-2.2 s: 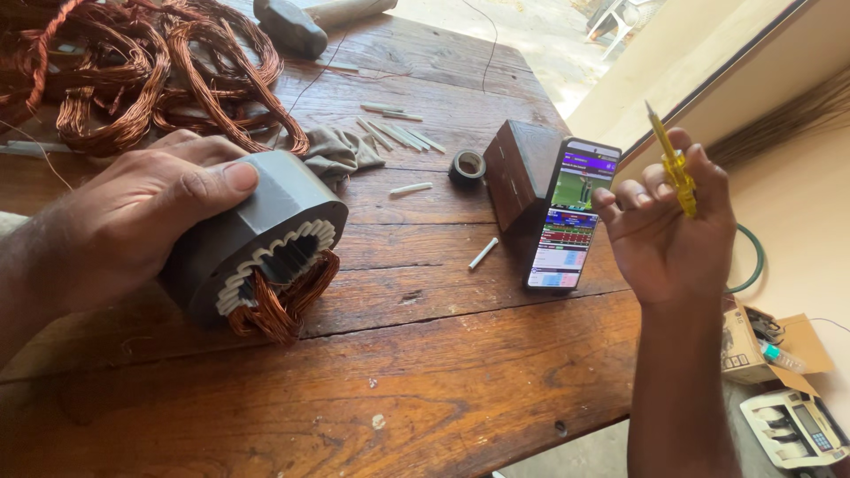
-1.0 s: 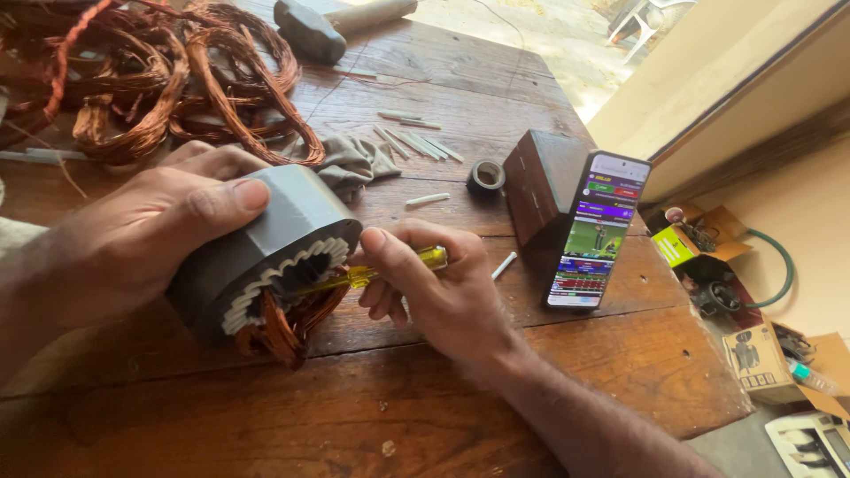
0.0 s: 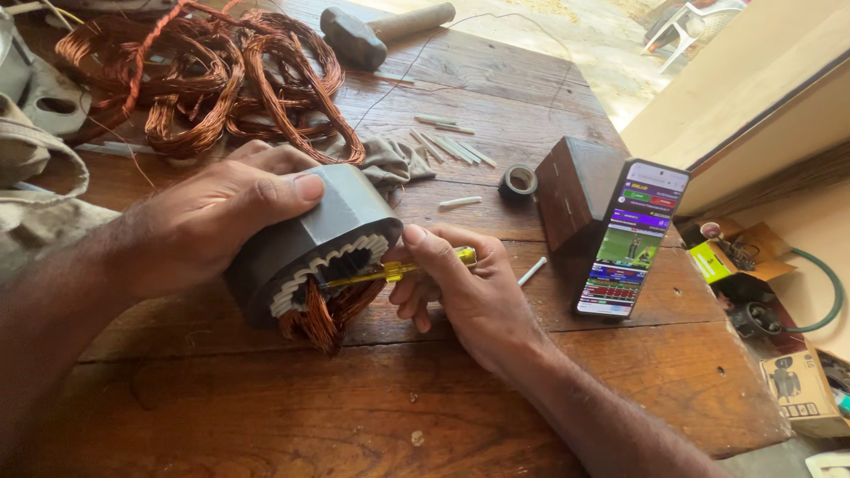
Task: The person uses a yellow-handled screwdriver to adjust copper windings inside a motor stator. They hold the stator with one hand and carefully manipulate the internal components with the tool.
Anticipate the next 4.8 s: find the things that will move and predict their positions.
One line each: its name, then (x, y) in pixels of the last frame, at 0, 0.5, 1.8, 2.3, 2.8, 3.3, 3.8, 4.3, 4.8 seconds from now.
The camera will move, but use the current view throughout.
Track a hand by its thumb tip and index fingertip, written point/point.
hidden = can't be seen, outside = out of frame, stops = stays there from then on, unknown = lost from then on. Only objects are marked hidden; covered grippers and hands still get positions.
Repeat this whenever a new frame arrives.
yellow-handled screwdriver: (396, 270) (401, 274) (397, 278) (410, 287) (433, 276) (445, 287) (442, 290) (418, 281) (434, 275)
left hand: (298, 180)/(321, 191) (302, 174)/(317, 219) (284, 152)/(287, 203) (279, 162)/(286, 209) (286, 164)/(281, 226) (271, 154)/(306, 187) (275, 158)/(299, 177) (311, 189)/(321, 215) (318, 188)/(328, 227)
right hand: (418, 231)/(388, 260) (414, 230)/(400, 262) (412, 254)/(400, 269) (425, 253)/(417, 275) (462, 240)/(448, 270) (458, 261)/(460, 276) (452, 262)/(455, 279) (427, 269)/(422, 260) (452, 229)/(430, 266)

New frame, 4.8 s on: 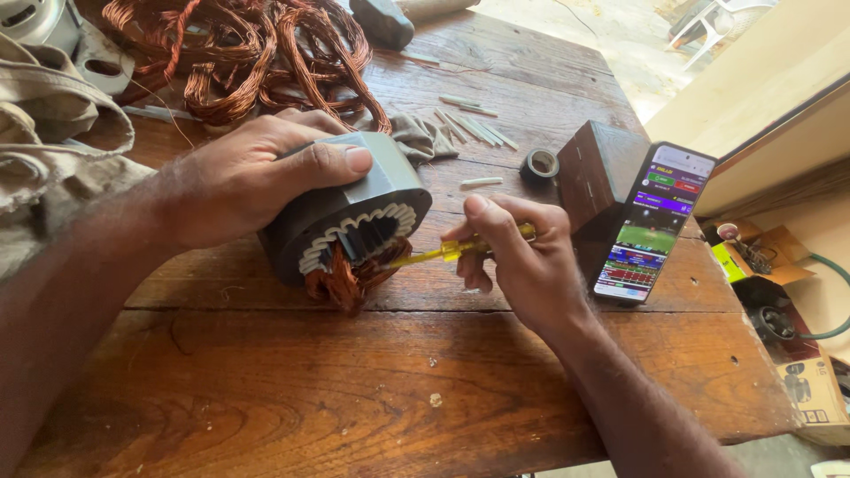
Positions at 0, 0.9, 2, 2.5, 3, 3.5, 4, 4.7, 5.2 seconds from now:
yellow-handled screwdriver: (458, 248) (443, 265) (807, 228) (813, 176) (737, 244) (491, 240) (480, 271) (481, 243) (470, 236)
left hand: (353, 153)/(357, 198) (333, 139)/(332, 195) (327, 141)/(340, 183) (326, 146)/(340, 182) (326, 144)/(339, 174) (327, 129)/(324, 191) (306, 95)/(320, 148) (323, 107)/(345, 182) (360, 134)/(356, 208)
right hand: (478, 203)/(454, 240) (468, 238)/(451, 255) outside/(812, 232) outside/(825, 187) (774, 216)/(751, 231) (519, 206)/(497, 222) (500, 254)/(496, 253) (503, 208)/(485, 234) (504, 203)/(480, 230)

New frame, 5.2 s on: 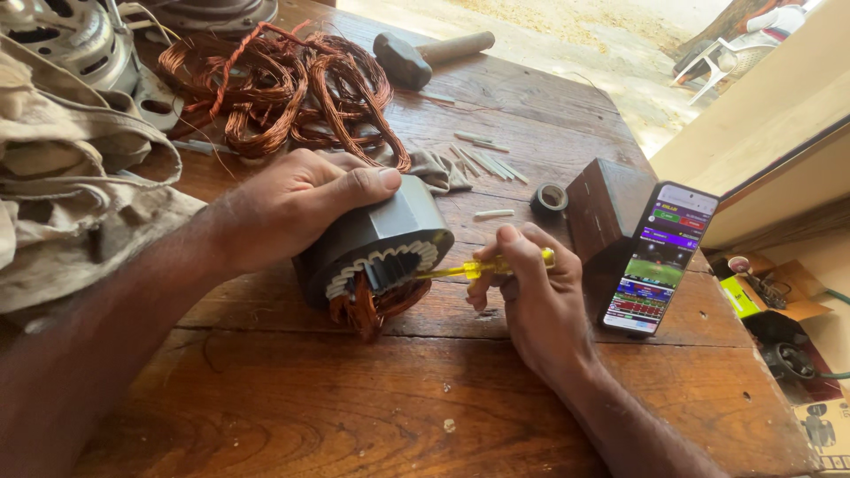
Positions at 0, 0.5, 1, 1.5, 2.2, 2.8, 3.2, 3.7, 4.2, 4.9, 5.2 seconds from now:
grey motor stator with copper windings: (375, 242) (381, 243) (384, 243) (378, 242) (358, 249) (363, 245) (375, 242) (379, 243) (383, 242) (388, 241) (395, 252)
yellow-handled screwdriver: (481, 268) (465, 273) (411, 305) (421, 280) (408, 318) (408, 325) (421, 341) (510, 296) (403, 350) (435, 359) (455, 356)
left hand: (384, 173)/(375, 239) (371, 161)/(354, 228) (354, 157)/(347, 215) (378, 175)/(384, 225) (354, 184)/(377, 189) (328, 148)/(345, 190) (318, 135)/(339, 188) (362, 160)/(362, 223) (361, 152)/(353, 224) (360, 158)/(373, 183) (323, 233)/(366, 220)
right hand: (513, 238)/(490, 263) (487, 243)/(474, 261) (427, 323)/(423, 332) (432, 296)/(420, 295) (406, 332)/(392, 295) (414, 335)/(404, 319) (437, 352)/(418, 319) (514, 244)/(514, 258) (335, 361)/(371, 268) (399, 311)/(393, 293) (431, 301)/(427, 289)

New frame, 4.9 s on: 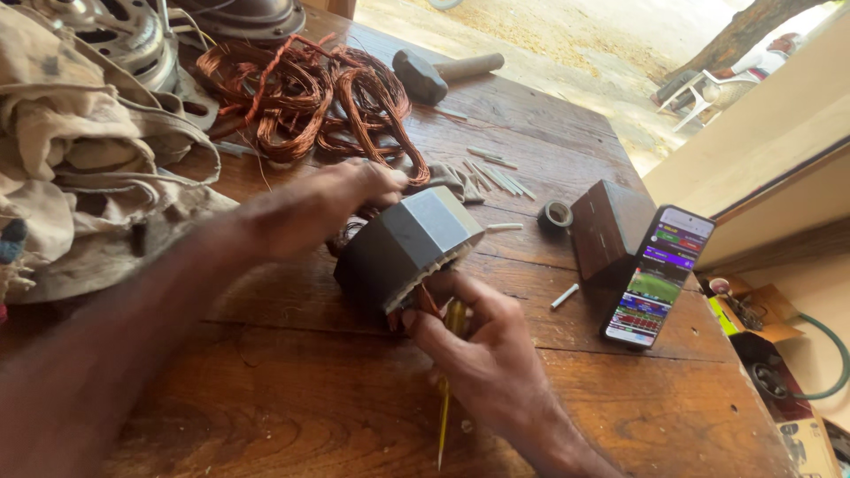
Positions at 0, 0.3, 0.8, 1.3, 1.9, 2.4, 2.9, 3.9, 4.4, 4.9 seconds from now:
grey motor stator with copper windings: (406, 251) (413, 262) (419, 257) (417, 256) (412, 265) (411, 262) (408, 262) (403, 263) (395, 262) (424, 258)
yellow-handled screwdriver: (449, 365) (466, 363) (485, 314) (482, 356) (485, 364) (484, 305) (504, 324) (484, 365) (504, 371) (500, 376)
left hand: (385, 172)/(391, 194) (350, 240)/(384, 229) (386, 259)/(406, 186) (385, 237)/(442, 168) (383, 228)/(431, 180) (368, 224)/(405, 169) (365, 229)/(423, 169) (389, 248)/(398, 206) (360, 254)/(382, 217) (441, 234)/(422, 192)
right hand: (416, 318)/(409, 300) (445, 310)/(440, 298) (434, 285)/(481, 211) (425, 281)/(452, 177) (442, 275)/(451, 203) (432, 281)/(454, 195) (449, 300)/(481, 204) (428, 343)/(421, 284) (444, 338)/(427, 301) (436, 342)/(424, 315)

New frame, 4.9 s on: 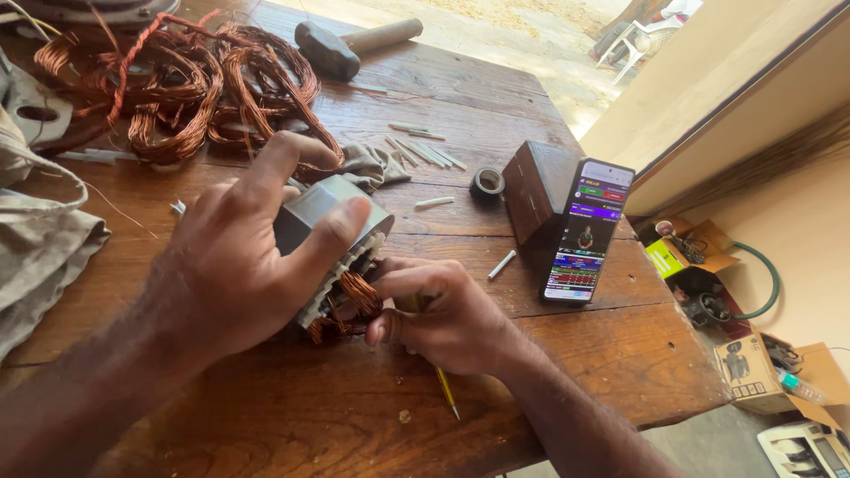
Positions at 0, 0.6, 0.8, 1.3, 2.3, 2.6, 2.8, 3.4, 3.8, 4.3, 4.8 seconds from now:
grey motor stator with copper windings: (335, 246) (333, 259) (322, 262) (323, 256) (288, 256) (287, 258) (287, 256) (337, 247) (329, 237) (305, 210) (298, 219)
yellow-handled screwdriver: (433, 356) (450, 314) (456, 299) (430, 273) (438, 255) (437, 254) (430, 258) (428, 263) (420, 282) (416, 222) (448, 222)
left hand: (344, 218)/(326, 175) (299, 214)/(325, 185) (294, 205)/(315, 206) (292, 179)/(268, 243) (274, 236)/(293, 227) (253, 201)/(267, 203) (246, 180)/(275, 211) (376, 267)/(344, 188) (349, 267)/(362, 168) (313, 233)/(331, 142) (299, 207)/(302, 165)
right hand: (363, 333)/(346, 306) (320, 369)/(324, 321) (391, 283)/(387, 275) (426, 231)/(450, 204) (435, 204)/(453, 185) (435, 202)/(457, 179) (427, 207)/(449, 184) (425, 213)/(460, 178) (408, 243)/(447, 205) (420, 183)/(455, 151) (463, 187)/(504, 167)

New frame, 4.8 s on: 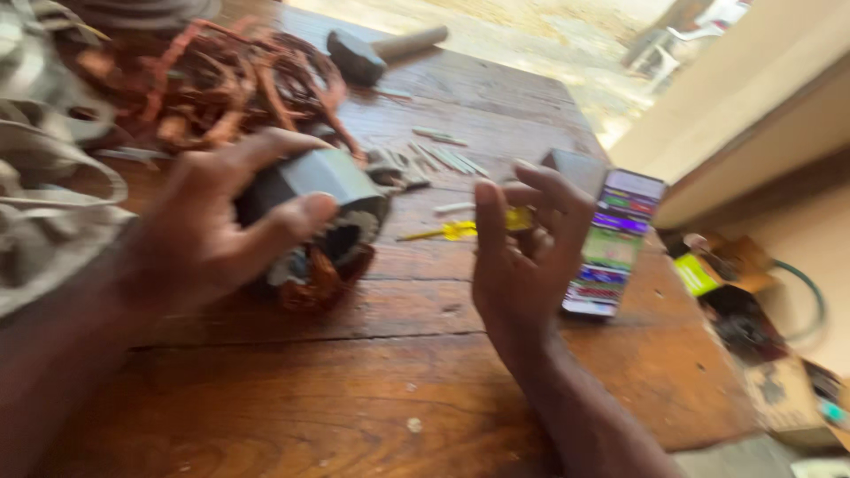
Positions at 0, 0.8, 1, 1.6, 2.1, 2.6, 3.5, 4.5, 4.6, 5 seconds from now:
grey motor stator with copper windings: (316, 220) (303, 224) stops
yellow-handled screwdriver: (465, 228) (410, 241) stops
left hand: (317, 208)/(322, 167) (309, 211)/(301, 158) (311, 211)/(305, 160) (310, 211)/(300, 156) stops
right hand: (481, 194)/(525, 174) (395, 232)/(429, 187) (396, 230)/(428, 187) (398, 230)/(429, 190) (399, 229)/(426, 190) (398, 228)/(427, 191) (397, 237)/(428, 195) (389, 246)/(423, 195) stops

